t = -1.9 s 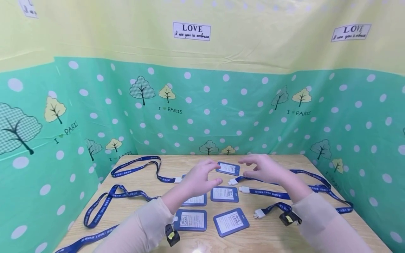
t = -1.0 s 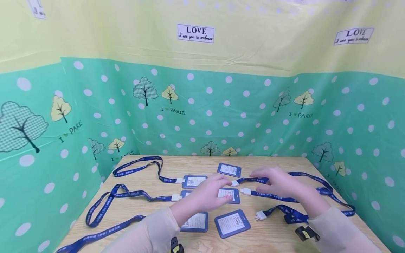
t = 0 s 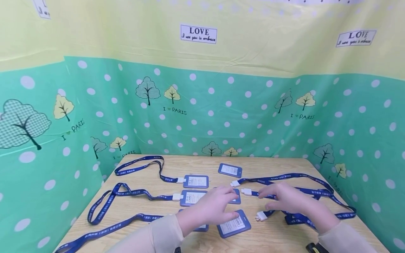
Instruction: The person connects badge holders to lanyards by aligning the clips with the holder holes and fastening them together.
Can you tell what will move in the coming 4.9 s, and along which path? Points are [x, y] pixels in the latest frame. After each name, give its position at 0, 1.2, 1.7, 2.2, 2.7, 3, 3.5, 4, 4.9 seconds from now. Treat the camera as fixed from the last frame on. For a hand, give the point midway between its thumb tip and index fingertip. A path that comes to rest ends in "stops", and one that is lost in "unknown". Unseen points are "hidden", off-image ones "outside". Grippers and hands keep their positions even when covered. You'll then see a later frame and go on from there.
blue lanyard with white clip: [296, 219] [312, 207] [311, 206] [312, 206] [314, 206] [314, 206] [313, 206] [316, 207] [321, 215]
left hand: [238, 208] [236, 217] [236, 218] [236, 218] [238, 215] [238, 219] [236, 226] [231, 231] [228, 229]
right hand: [259, 206] [260, 222] stops

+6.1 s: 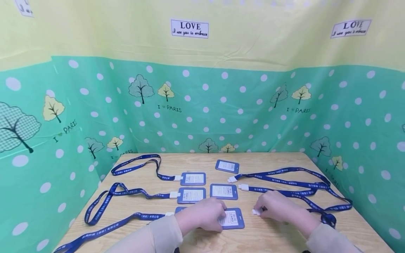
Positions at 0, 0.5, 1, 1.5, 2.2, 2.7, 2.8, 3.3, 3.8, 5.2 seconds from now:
right hand: [255, 217] [255, 218] [254, 217] [252, 219] [249, 221] [247, 222] [247, 222] stops

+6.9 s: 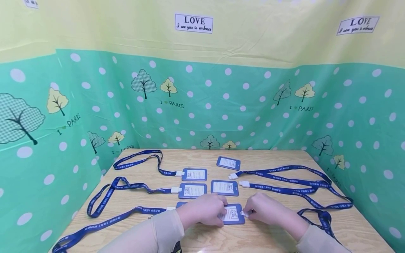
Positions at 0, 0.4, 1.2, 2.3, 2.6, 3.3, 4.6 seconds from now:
blue lanyard with white clip: [307, 209] [307, 209] [306, 210] [307, 210] [306, 210] [306, 211] [275, 212]
left hand: [223, 224] [224, 224] [224, 223] [224, 223] [224, 224] [224, 223] [225, 177]
right hand: [244, 218] [244, 218] [244, 218] [242, 217] [242, 217] [242, 219] [245, 170]

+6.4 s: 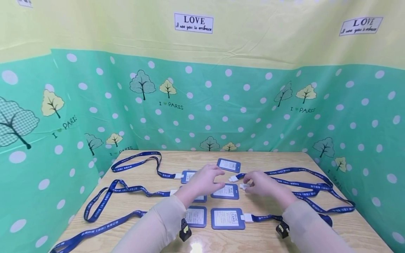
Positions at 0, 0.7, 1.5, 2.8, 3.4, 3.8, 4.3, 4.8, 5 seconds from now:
left hand: [223, 180] [221, 184] [226, 188] [223, 199] [223, 190] [224, 182] [224, 183] [222, 191] [221, 194]
right hand: [242, 190] [241, 191] [245, 193] [243, 203] stops

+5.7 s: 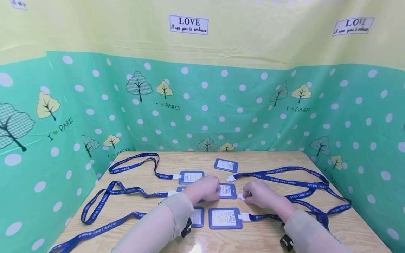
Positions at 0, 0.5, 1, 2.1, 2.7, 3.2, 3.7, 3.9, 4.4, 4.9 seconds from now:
left hand: [217, 197] [216, 202] [217, 205] stops

